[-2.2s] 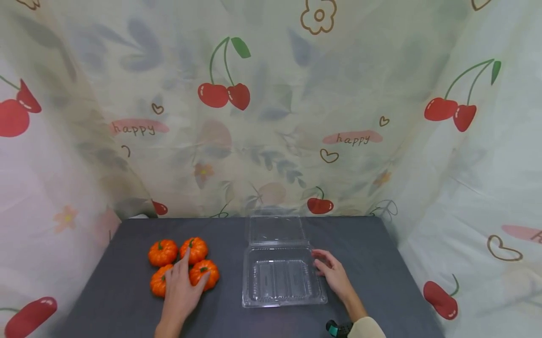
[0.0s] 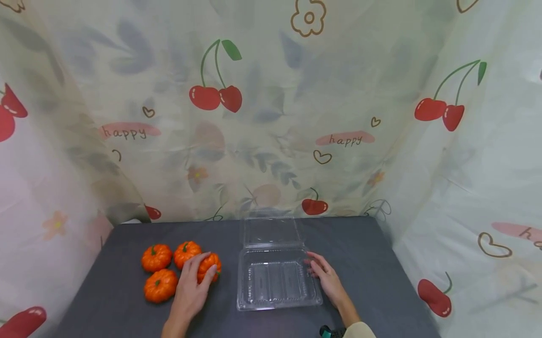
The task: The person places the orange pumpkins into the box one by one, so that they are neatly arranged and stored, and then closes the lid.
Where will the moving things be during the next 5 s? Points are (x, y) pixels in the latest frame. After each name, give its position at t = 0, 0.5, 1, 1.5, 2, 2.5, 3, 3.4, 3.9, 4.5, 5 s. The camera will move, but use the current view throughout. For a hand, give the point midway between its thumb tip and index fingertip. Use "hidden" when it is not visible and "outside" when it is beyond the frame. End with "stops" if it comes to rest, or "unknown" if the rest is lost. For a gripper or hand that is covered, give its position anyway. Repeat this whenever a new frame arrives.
small orange pumpkin: (209, 268) (216, 261) (230, 247) (248, 236) (267, 232) (279, 235) (288, 245) (292, 250) (292, 258) (294, 263) (294, 265)
left hand: (216, 255) (222, 249) (234, 238) (252, 230) (272, 227) (284, 230) (290, 240) (293, 245) (293, 251) (294, 260) (293, 263)

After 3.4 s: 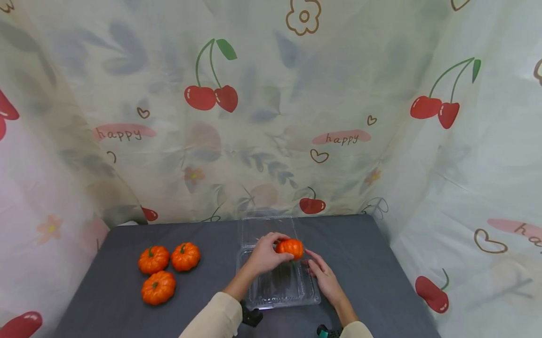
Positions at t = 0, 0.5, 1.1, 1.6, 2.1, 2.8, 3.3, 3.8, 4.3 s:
small orange pumpkin: (290, 250) (290, 257) (292, 263) (293, 265) (294, 265) (290, 274) stops
left hand: (291, 244) (291, 251) (292, 259) (291, 262) (292, 263) (295, 258) (294, 247) (288, 242) (275, 237)

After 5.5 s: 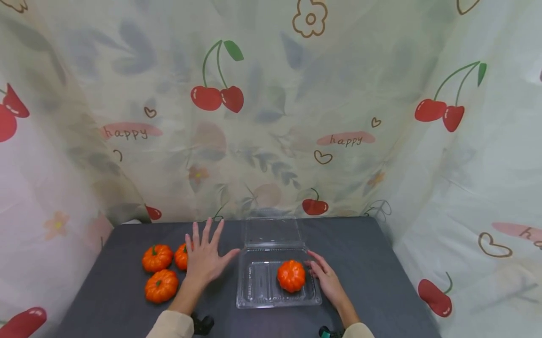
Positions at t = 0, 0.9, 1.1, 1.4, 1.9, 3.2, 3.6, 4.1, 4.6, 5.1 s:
small orange pumpkin: (186, 257) (186, 257) (186, 257) (186, 257) (196, 253) (212, 248) (215, 247) (218, 245) (223, 243) (235, 244)

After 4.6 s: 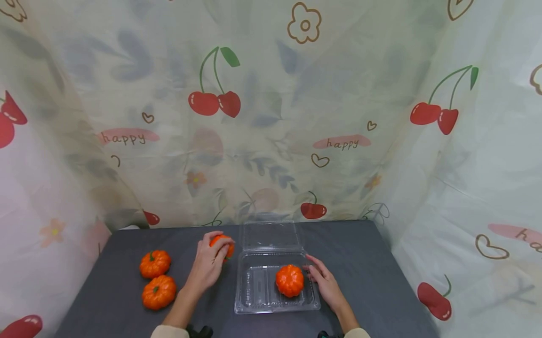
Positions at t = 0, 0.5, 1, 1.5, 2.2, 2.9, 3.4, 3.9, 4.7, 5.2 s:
small orange pumpkin: (221, 247) (233, 248) (247, 256) (255, 265) (256, 271) stops
left hand: (233, 241) (238, 241) (251, 250) (258, 260) (259, 267) (259, 272) (262, 266) (258, 257) (237, 253) (217, 256)

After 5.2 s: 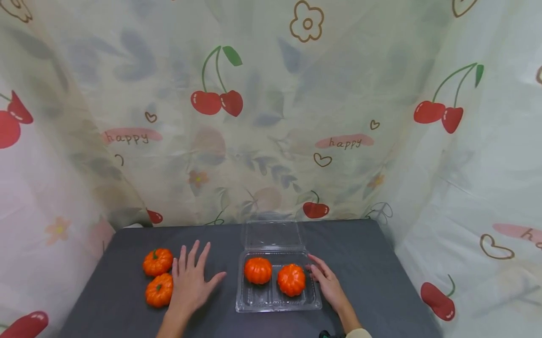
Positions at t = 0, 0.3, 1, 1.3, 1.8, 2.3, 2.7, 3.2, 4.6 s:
small orange pumpkin: (161, 290) (161, 290) (161, 290) (165, 289) (171, 283) (184, 274) (191, 271) (200, 271) (253, 283)
left hand: (220, 254) (208, 259) (179, 272) (175, 279) (182, 275) (196, 267) (202, 259) (207, 261) (255, 269)

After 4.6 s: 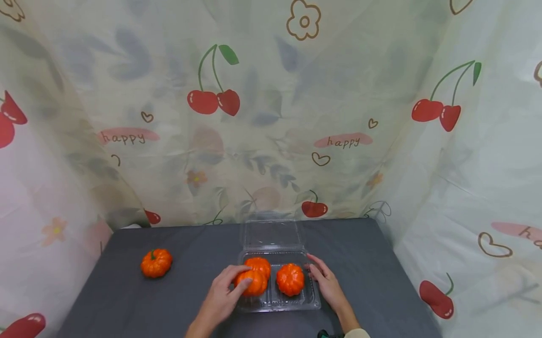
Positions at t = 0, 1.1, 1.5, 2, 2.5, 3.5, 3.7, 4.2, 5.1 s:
small orange pumpkin: (252, 284) (257, 293) stops
left hand: (253, 269) (263, 286) (263, 288) (263, 286) (253, 269) (224, 247) (214, 244) (193, 239) (172, 251)

